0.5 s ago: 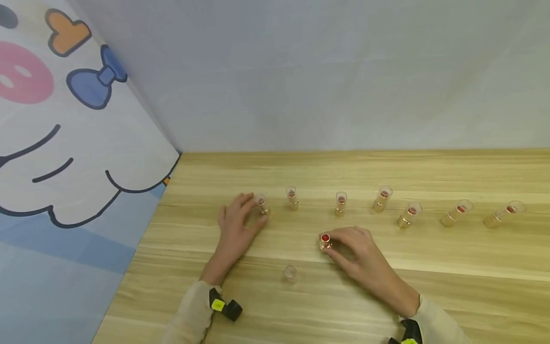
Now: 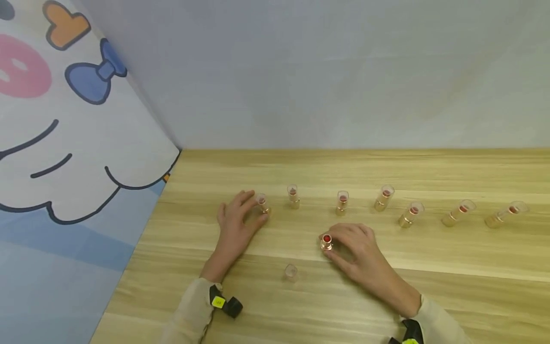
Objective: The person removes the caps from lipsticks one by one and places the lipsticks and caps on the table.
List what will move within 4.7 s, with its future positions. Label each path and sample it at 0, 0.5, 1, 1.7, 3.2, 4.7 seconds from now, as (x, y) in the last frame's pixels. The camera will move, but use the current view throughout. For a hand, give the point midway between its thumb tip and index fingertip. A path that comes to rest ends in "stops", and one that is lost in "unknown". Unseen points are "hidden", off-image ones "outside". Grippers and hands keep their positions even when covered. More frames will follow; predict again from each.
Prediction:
gold lipstick with red tip: (264, 205) (265, 209) (268, 212) (272, 219) (315, 244) (316, 256)
clear plastic lipstick cap: (262, 200) (264, 205) (266, 208) (270, 216) (329, 247) (330, 258)
left hand: (263, 208) (264, 213) (268, 217) (275, 220) (303, 238) (309, 248)
right hand: (317, 243) (317, 244) (315, 239) (324, 235) (321, 244) (317, 255)

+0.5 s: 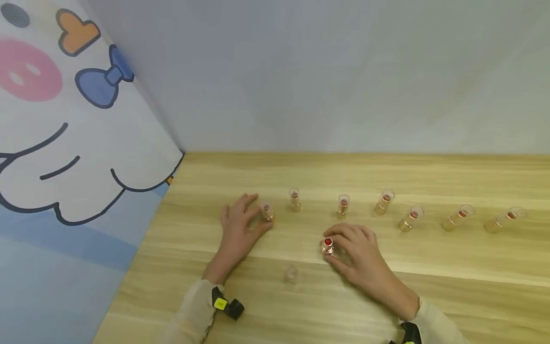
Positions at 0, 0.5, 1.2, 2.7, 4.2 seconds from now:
gold lipstick with red tip: (267, 212) (270, 215) (273, 221) (316, 246) (317, 257)
clear plastic lipstick cap: (266, 207) (268, 211) (272, 218) (330, 249) (331, 260)
left hand: (266, 215) (270, 219) (277, 223) (305, 240) (311, 250)
right hand: (318, 247) (316, 242) (325, 237) (322, 246) (318, 257)

